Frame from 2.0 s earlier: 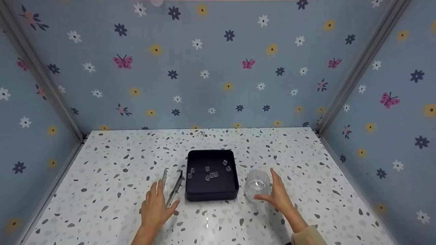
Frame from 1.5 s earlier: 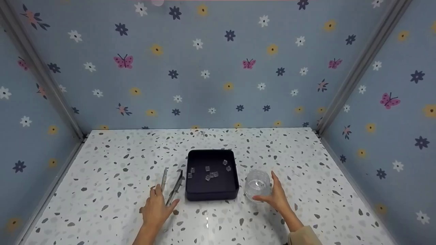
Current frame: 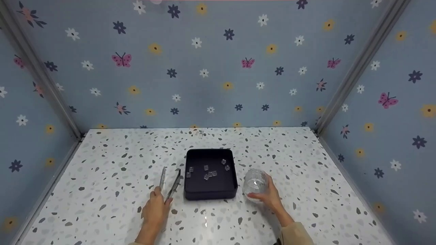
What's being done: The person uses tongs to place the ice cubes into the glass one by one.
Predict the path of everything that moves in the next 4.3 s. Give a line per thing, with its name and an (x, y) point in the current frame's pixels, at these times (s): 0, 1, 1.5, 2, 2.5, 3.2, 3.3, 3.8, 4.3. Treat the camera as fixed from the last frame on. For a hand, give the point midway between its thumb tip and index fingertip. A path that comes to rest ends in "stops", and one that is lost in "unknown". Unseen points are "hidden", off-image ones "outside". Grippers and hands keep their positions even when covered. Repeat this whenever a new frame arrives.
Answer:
metal tongs: (162, 197) (154, 198) (157, 195) (165, 192) (174, 190) (180, 187) (182, 186) (185, 184) (188, 184)
left hand: (160, 190) (156, 186) (161, 181) (170, 180) (176, 180) (183, 178) (184, 178) (189, 177) (191, 179)

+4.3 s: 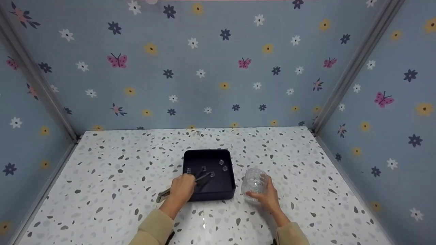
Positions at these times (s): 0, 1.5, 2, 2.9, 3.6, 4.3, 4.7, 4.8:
metal tongs: (185, 185) (185, 185) (186, 184) (201, 183) (217, 184) (225, 185) stops
left hand: (189, 180) (186, 180) (189, 177) (206, 175) (222, 177) (228, 179) stops

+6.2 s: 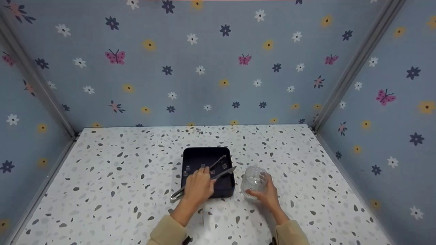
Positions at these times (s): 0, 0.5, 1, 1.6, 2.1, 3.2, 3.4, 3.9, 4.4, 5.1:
metal tongs: (202, 179) (195, 180) (190, 183) (189, 185) (189, 186) (188, 187) (188, 187) (189, 187) (192, 185) (201, 185)
left hand: (207, 170) (197, 171) (193, 174) (191, 180) (192, 181) (189, 181) (190, 181) (190, 183) (196, 179) (206, 175)

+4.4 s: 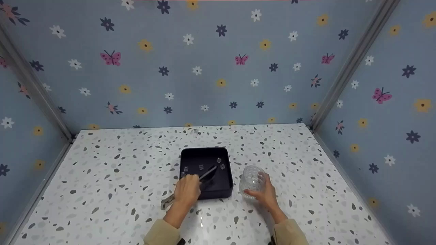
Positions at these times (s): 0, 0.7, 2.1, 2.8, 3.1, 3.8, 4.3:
metal tongs: (189, 186) (199, 186) (226, 183) (230, 182) (228, 182) (217, 178) (206, 177)
left hand: (194, 180) (204, 176) (229, 176) (234, 174) (232, 173) (220, 169) (208, 166)

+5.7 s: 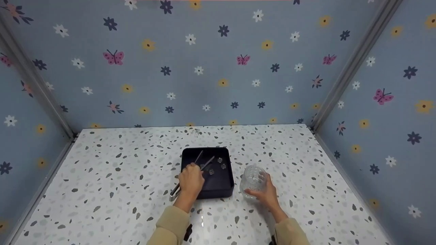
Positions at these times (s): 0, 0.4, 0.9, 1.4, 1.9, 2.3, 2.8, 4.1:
left hand: (192, 165) (191, 166) (190, 170) (190, 170) (189, 170) (190, 169) (190, 170) (201, 166)

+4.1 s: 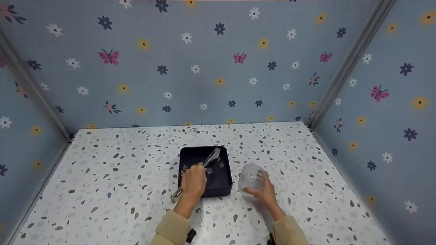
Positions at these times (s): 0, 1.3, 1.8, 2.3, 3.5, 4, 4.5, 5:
metal tongs: (196, 173) (218, 174) (228, 175) (232, 176) (223, 171) (212, 169) (202, 171) (196, 174)
left hand: (199, 165) (223, 166) (232, 169) (234, 170) (226, 160) (214, 158) (204, 160) (199, 165)

